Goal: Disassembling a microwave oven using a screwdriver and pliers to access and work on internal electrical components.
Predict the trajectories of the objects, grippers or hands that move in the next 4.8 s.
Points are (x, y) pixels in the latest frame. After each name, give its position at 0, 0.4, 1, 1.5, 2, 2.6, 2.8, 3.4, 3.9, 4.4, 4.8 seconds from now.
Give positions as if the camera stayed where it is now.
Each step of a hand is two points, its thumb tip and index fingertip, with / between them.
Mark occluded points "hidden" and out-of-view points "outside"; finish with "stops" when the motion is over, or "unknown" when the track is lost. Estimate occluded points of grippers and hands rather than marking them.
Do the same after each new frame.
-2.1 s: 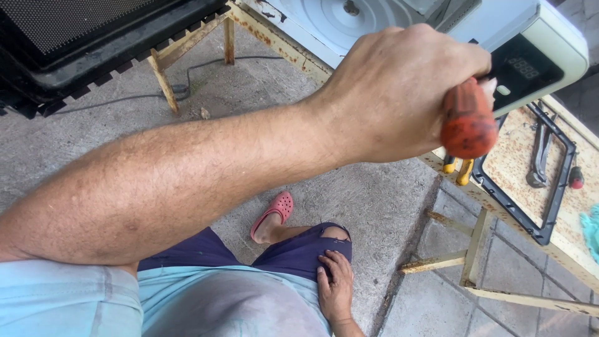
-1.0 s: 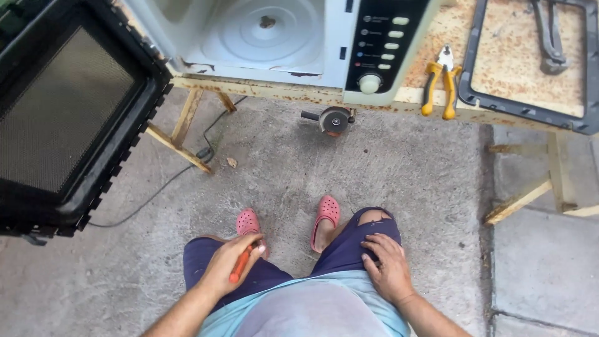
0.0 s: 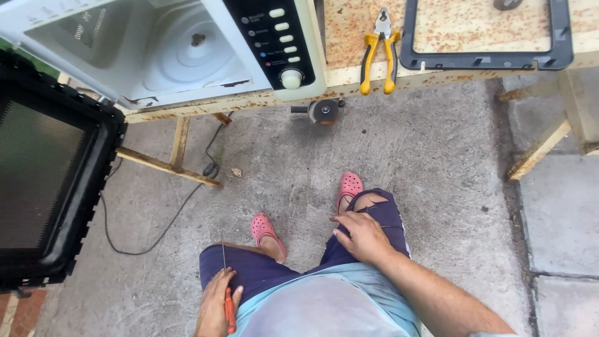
long screwdriver with orange handle: (226, 283) (232, 281) (233, 265) (230, 244) (226, 220) (237, 200) (240, 202) (361, 227) (401, 199) outside outside
left hand: (241, 290)/(233, 274) (245, 288)/(239, 269) (240, 270)/(242, 253) unknown
right hand: (334, 232)/(333, 219) (336, 233)/(334, 223) (345, 271)/(345, 258) (347, 220)/(348, 222) (364, 194)/(360, 183) (443, 1)/outside (465, 11)/outside (530, 35)/(497, 21) (532, 27)/(493, 14) outside outside

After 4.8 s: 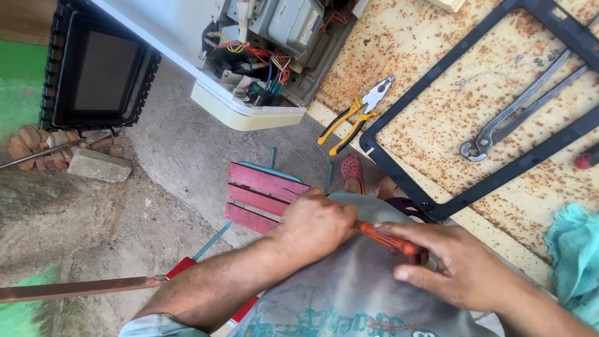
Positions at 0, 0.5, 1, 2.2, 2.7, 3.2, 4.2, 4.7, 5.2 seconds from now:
long screwdriver with orange handle: (342, 220) (419, 197) (382, 159) (342, 119) (340, 122) stops
left hand: (362, 230)/(340, 223) (354, 190)/(351, 187) (336, 119)/(349, 128) (306, 160)/(318, 166) (312, 168)/(320, 173) (297, 166)/(303, 170) (302, 159)/(312, 166) (303, 164)/(312, 169) (306, 162)/(315, 167)
right hand: (395, 276)/(377, 230) (491, 237)/(483, 210) (422, 197)/(425, 174) (353, 133)/(357, 123) (349, 135)/(354, 124) (349, 138)/(355, 130) stops

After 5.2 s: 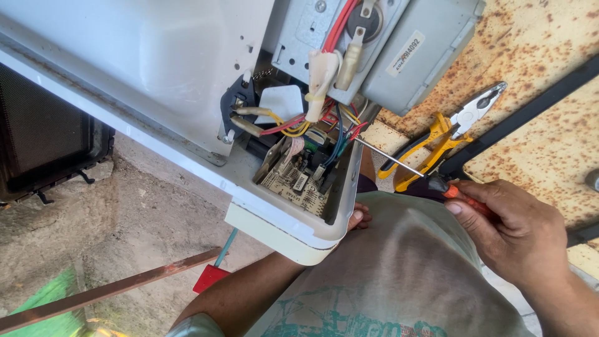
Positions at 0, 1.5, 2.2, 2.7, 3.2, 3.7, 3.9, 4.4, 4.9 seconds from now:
long screwdriver with orange handle: (427, 178) (422, 172) (420, 171) (427, 175) (431, 187) (444, 199) (442, 189) (439, 177) (440, 170)
left hand: (360, 205)/(367, 202) (355, 212)/(363, 207) (364, 227)/(368, 221) (368, 232)/(373, 228) (373, 241)/(378, 235) (378, 243)/(382, 239) (381, 240)/(383, 234) (390, 245)/(393, 237) (400, 246)/(404, 240)
right hand: (452, 210)/(457, 187) (447, 201)/(450, 181) (448, 201)/(451, 182) (452, 207)/(459, 188) (456, 220)/(462, 198) (470, 226)/(464, 219) (464, 219)/(467, 198) (462, 208)/(469, 190) (466, 200)/(473, 181)

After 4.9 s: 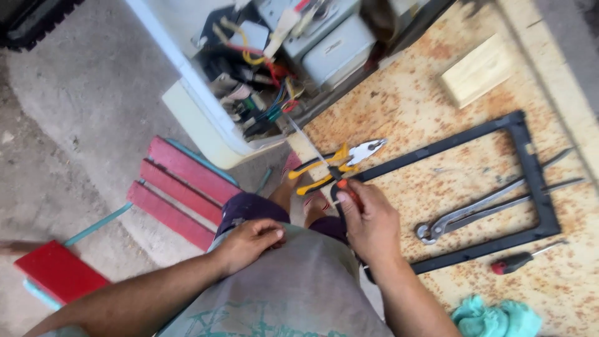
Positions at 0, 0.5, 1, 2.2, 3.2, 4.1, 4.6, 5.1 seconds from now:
long screwdriver with orange handle: (329, 168) (347, 183) (387, 209) (375, 205) (396, 210) (422, 164) (388, 195) (369, 190)
left hand: (281, 232)/(286, 233) (292, 228)/(295, 234) (290, 222)/(293, 226) (284, 223)/(287, 225) (284, 217)/(287, 222) (264, 208)/(270, 213) stops
right hand: (339, 193)/(347, 184) (364, 216)/(368, 201) (401, 243)/(405, 232) (389, 240)/(396, 228) (404, 243)/(414, 231) (415, 215)/(427, 200) (388, 232)/(391, 226) (372, 229)/(379, 216)

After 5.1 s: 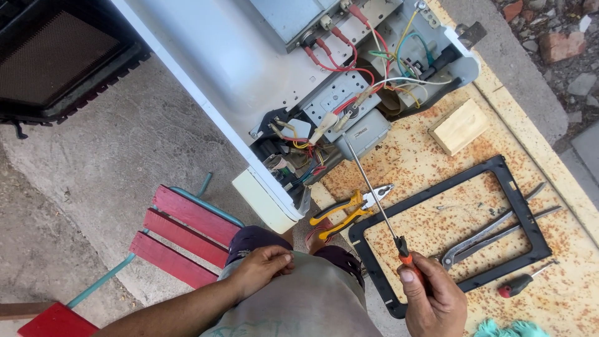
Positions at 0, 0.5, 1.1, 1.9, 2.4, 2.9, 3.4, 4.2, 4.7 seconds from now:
long screwdriver with orange handle: (394, 235) (395, 237) (385, 252) (356, 221) (359, 208) (352, 200) (353, 201) (353, 199) (354, 205)
left hand: (290, 256)/(294, 260) (294, 258)/(296, 260) (291, 256)/(294, 258) (290, 258)/(293, 260) (283, 254)/(287, 256) (276, 251)/(281, 251) (277, 250)/(281, 250) (282, 247)/(286, 248) (283, 248)/(287, 249)
right hand: (402, 270)/(405, 257) (405, 272)/(407, 258) (403, 279)/(407, 267) (373, 247)/(375, 235) (377, 231)/(380, 219) (372, 221)/(374, 208) (373, 221)/(375, 209) (373, 220)/(376, 208) (374, 227)/(377, 213)

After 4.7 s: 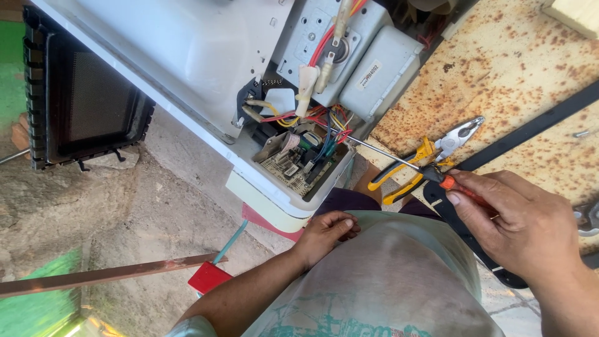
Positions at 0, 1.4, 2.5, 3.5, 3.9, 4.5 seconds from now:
long screwdriver with orange handle: (420, 169) (430, 198) (510, 229) (409, 253) (438, 260) (440, 217)
left hand: (350, 222)/(357, 221) (353, 231)/(359, 231) (317, 202)/(322, 190) (247, 208)/(246, 162) (268, 207)/(263, 157) (277, 200)/(273, 153)
right hand: (456, 197)/(458, 176) (470, 229)/(478, 207) (521, 258)/(553, 240) (375, 274)/(391, 270) (401, 276)/(413, 275) (457, 245)/(461, 225)

